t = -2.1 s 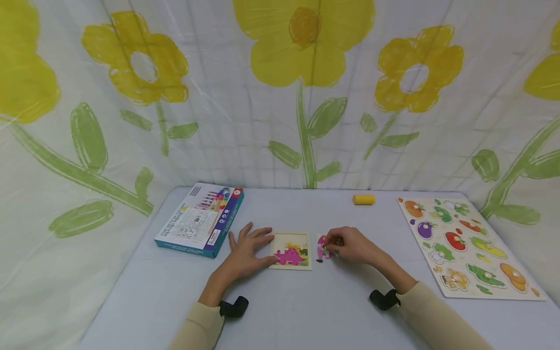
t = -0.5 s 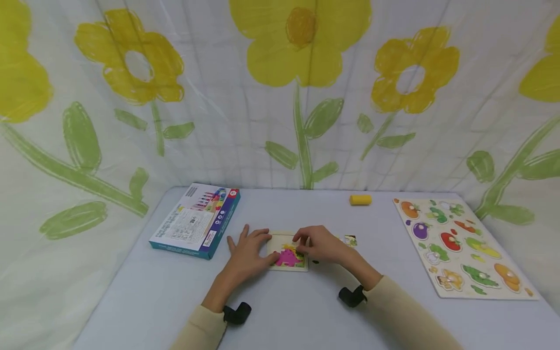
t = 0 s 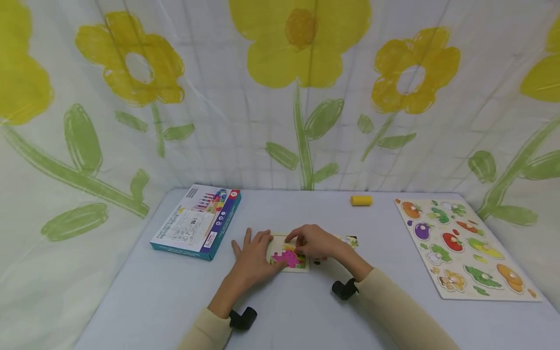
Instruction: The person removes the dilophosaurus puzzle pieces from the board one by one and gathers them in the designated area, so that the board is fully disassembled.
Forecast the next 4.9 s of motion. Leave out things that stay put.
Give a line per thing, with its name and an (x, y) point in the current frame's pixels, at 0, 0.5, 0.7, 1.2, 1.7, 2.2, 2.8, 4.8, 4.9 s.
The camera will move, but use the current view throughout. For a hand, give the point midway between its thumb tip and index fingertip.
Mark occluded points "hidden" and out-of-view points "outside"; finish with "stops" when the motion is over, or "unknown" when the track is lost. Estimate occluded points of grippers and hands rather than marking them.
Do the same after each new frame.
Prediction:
pink and yellow jigsaw piece: (289, 254) (289, 253) (289, 253) (288, 251) (288, 252) (291, 251) (316, 250) (337, 255) (337, 255)
right hand: (287, 247) (286, 248) (286, 246) (284, 245) (285, 244) (290, 242) (314, 242) (335, 248) (335, 248)

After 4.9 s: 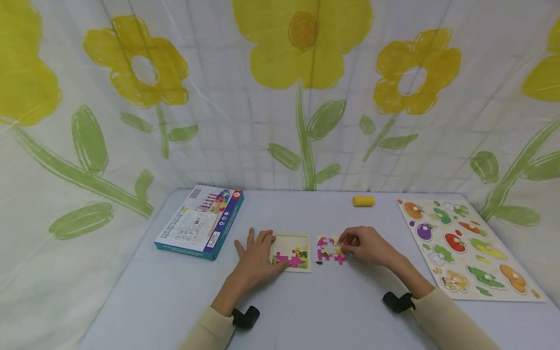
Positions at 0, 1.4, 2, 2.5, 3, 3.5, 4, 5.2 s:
yellow and green jigsaw piece: (302, 253) (302, 253) (301, 252) (301, 252) (301, 252) (301, 252) (307, 250) (355, 254)
right hand: (337, 248) (317, 252) (301, 253) (301, 250) (301, 248) (301, 247) (310, 245) (355, 250)

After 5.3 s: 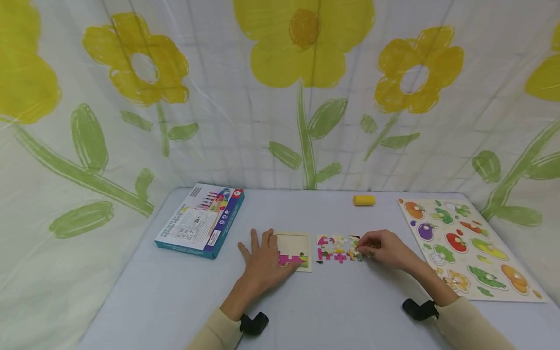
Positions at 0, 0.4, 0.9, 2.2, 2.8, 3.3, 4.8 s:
left hand: (284, 249) (285, 249) (285, 249) (277, 248) (273, 252) stops
right hand: (355, 250) (355, 250) (355, 249) (313, 252) (281, 255) (278, 258) (276, 253)

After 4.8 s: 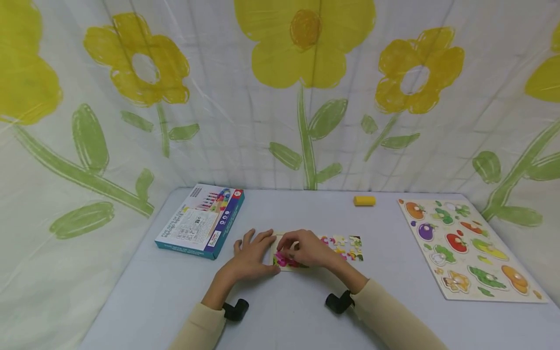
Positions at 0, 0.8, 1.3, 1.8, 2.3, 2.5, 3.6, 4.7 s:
pink and green corner jigsaw piece: (280, 260) (293, 252) (322, 268) (326, 272) stops
right hand: (277, 254) (292, 247) (320, 261) (323, 265) (323, 266) (322, 266) (323, 273) (294, 262)

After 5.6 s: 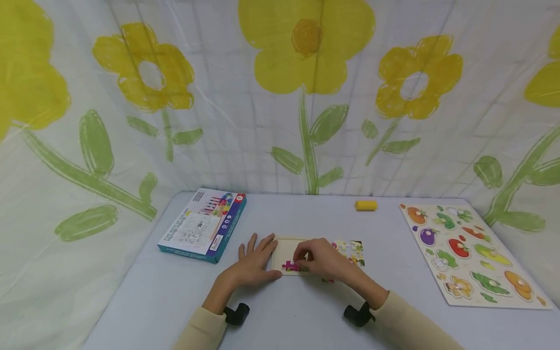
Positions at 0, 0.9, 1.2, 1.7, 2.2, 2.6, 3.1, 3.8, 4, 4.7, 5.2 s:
mostly pink jigsaw piece: (293, 266) (333, 268) (346, 275) (345, 276) (343, 275) (344, 274) (345, 274) hidden hidden (345, 275) (345, 275)
right hand: (292, 264) (335, 266) (346, 272) (344, 273) (343, 271) (343, 278) (344, 277) (315, 265) (304, 262) (301, 259) (301, 257)

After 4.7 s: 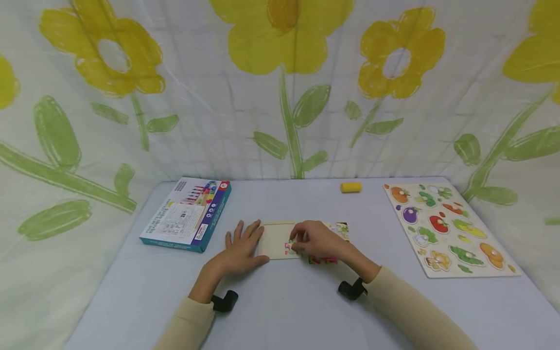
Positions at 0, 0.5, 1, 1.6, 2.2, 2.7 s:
green jigsaw piece with pink patch: (291, 248) (292, 248) (328, 243) (350, 258) stops
right hand: (287, 245) (288, 243) (321, 242) (347, 252) stops

